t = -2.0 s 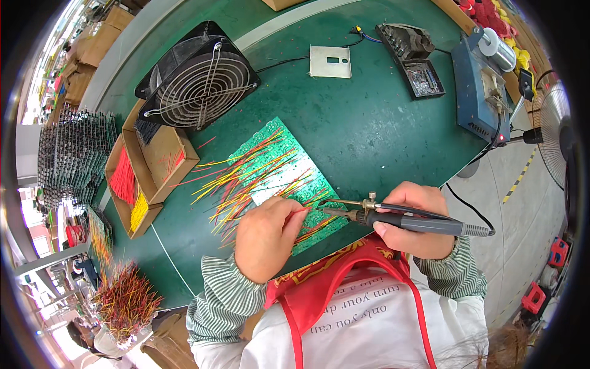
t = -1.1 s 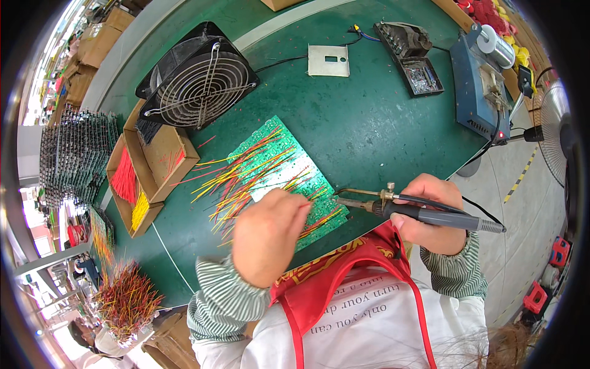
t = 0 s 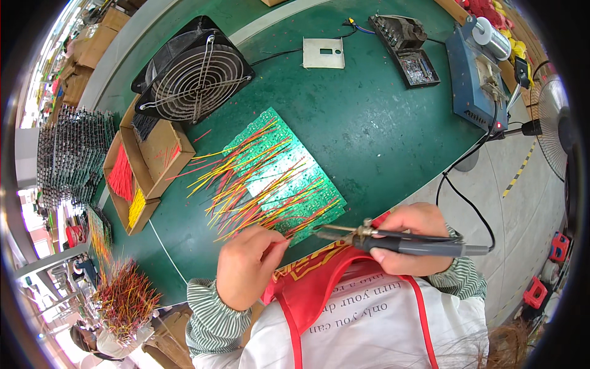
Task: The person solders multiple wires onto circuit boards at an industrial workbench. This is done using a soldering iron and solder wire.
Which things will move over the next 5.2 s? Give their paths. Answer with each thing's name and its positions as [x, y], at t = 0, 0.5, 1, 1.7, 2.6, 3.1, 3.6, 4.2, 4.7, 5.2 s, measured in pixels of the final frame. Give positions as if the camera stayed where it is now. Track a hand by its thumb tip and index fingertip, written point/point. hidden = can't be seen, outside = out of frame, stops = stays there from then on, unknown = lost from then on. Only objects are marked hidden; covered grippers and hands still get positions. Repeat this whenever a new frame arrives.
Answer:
gray soldering iron with solder feeder: [401, 244] [377, 248] [389, 246] [391, 239] [409, 237] [409, 233] [407, 231] [425, 227] [422, 224] [430, 213]
left hand: [283, 243]/[278, 239] [285, 246]/[281, 243] [275, 241]/[271, 237] [299, 235]/[296, 232] [288, 232]/[285, 229] [313, 226]/[310, 222] [312, 226]/[310, 222] [306, 225]/[306, 218] [327, 216]/[322, 213] [322, 217]/[317, 215]
right hand: [376, 250]/[386, 236] [353, 256]/[361, 243] [367, 253]/[377, 239] [371, 244]/[380, 233] [388, 239]/[398, 228] [388, 236]/[398, 224] [386, 235]/[397, 223] [403, 232]/[413, 219] [402, 227]/[410, 216] [411, 216]/[418, 203]

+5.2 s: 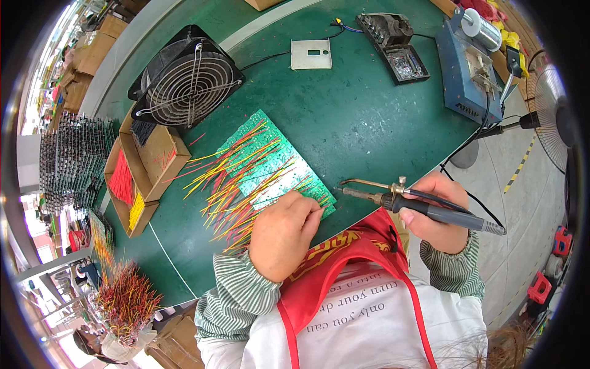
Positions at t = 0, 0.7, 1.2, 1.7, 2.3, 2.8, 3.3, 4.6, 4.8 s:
gray soldering iron with solder feeder: [424, 209] [395, 174] [394, 167] [384, 154] [382, 155] [364, 157] [343, 166] [330, 188] [327, 187]
green circuit board with colored wires: [275, 173] [275, 173] [269, 182] [65, 277] [112, 321] [95, 320] [95, 320] hidden hidden
bunch of black wires: hidden hidden hidden hidden hidden hidden [160, 109] [151, 154] [162, 179]
left hand: [317, 216]/[312, 213] [168, 143]/[170, 145] [227, 172]/[218, 160] [78, 319]/[77, 317] [113, 342]/[119, 346] [119, 212]/[109, 205] [160, 124]/[158, 123] [149, 159]/[157, 163] [157, 190]/[158, 194]
right hand: [404, 213]/[412, 200] [376, 178]/[382, 164] [371, 170]/[378, 157] [376, 159]/[380, 148] [373, 157]/[375, 146] [350, 167]/[356, 150] [331, 176]/[338, 156] [313, 202]/[316, 174] [311, 200]/[313, 174]

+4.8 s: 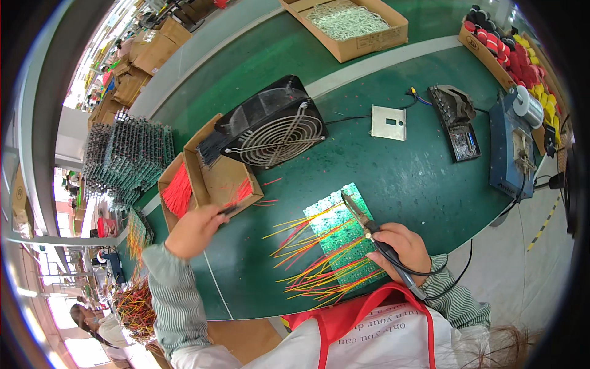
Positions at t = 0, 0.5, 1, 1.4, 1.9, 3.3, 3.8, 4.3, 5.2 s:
gray soldering iron with solder feeder: [384, 247] [389, 250] [408, 235] [389, 231] [386, 228] [406, 218] [415, 216] [416, 214] [424, 208]
bunch of black wires: [227, 210] [204, 250] [296, 227] [297, 224] [298, 224] [313, 216] [326, 211] [327, 209] [339, 201]
left hand: [222, 220]/[221, 224] [233, 244]/[232, 242] [304, 228]/[298, 224] [305, 227]/[299, 223] [306, 227]/[302, 222] [318, 221]/[313, 214] [329, 214]/[323, 207] [331, 213]/[325, 206] [343, 205]/[336, 198]
right hand: [369, 256]/[376, 236] [373, 256]/[382, 235] [386, 242]/[392, 228] [362, 234]/[369, 223] [360, 232]/[367, 222] [381, 222]/[388, 213] [393, 219]/[398, 211] [391, 217]/[397, 210] [401, 210]/[408, 202]

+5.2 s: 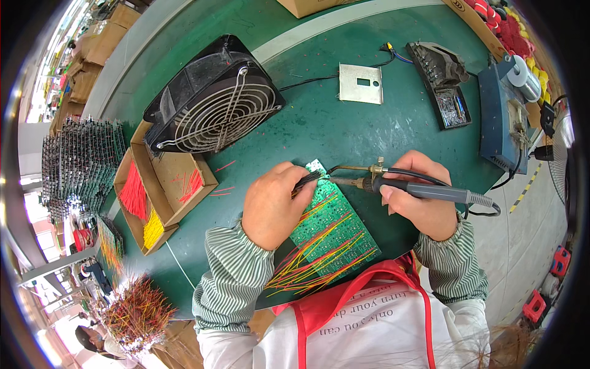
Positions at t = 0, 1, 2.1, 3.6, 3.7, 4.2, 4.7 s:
gray soldering iron with solder feeder: [412, 189] [406, 235] [389, 233] [399, 228] [399, 228] [400, 225] [416, 220]
bunch of black wires: [306, 181] [293, 236] [264, 233] [290, 223] [291, 221] [289, 220] [301, 217]
left hand: [311, 186]/[303, 178] [290, 243]/[286, 236] [267, 229]/[261, 226] [295, 226]/[288, 219] [295, 226]/[288, 217] [295, 226]/[289, 219] [304, 218]/[297, 214]
right hand: [384, 192]/[391, 181] [379, 238]/[388, 226] [363, 239]/[372, 226] [375, 234]/[382, 221] [371, 233]/[378, 221] [374, 231]/[381, 218] [390, 226]/[396, 213]

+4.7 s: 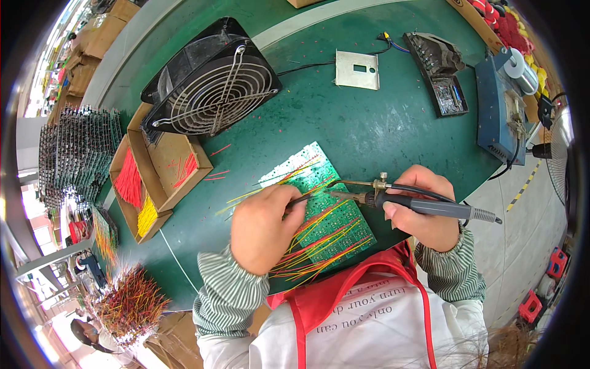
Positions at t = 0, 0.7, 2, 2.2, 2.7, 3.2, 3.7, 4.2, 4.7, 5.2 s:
gray soldering iron with solder feeder: [413, 204] [408, 207] [428, 199] [432, 207] [419, 231] [399, 245] [409, 237] [389, 243] [382, 239] [401, 239]
bunch of black wires: [296, 201] [298, 198] [313, 188] [298, 193] [305, 237] [289, 242] [307, 246] [279, 236] [280, 236] [237, 230]
left hand: [298, 202]/[291, 198] [306, 200]/[298, 195] [318, 192]/[309, 184] [297, 195]/[291, 190] [302, 242]/[300, 237] [293, 241]/[288, 238] [302, 245]/[299, 240] [290, 236]/[284, 231] [289, 236]/[286, 229] [252, 229]/[247, 223]
right hand: [387, 210]/[393, 197] [382, 209]/[389, 197] [405, 202]/[411, 191] [409, 208]/[415, 196] [395, 234]/[403, 221] [375, 248]/[384, 234] [385, 241]/[395, 228] [366, 247]/[373, 234] [359, 243]/[368, 230] [377, 244]/[386, 232]

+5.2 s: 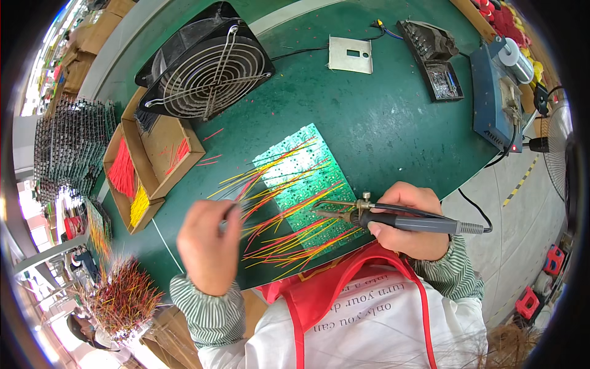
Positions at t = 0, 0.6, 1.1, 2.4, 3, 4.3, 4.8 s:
gray soldering iron with solder feeder: [398, 221] [400, 217] [405, 215] [428, 210] [429, 203] [411, 250] [390, 243]
bunch of black wires: [228, 214] [293, 209] [291, 210] [261, 196] [318, 191] [286, 238] [286, 239]
left hand: [243, 213]/[238, 207] [297, 213]/[290, 208] [296, 214]/[289, 209] [276, 192]/[270, 186] [328, 195]/[319, 191] [293, 238]/[287, 234] [296, 240]/[290, 235]
right hand: [373, 227]/[382, 214] [374, 221]/[382, 208] [379, 220]/[388, 207] [404, 212]/[411, 199] [407, 206]/[412, 193] [388, 252]/[397, 241] [365, 249]/[375, 235]

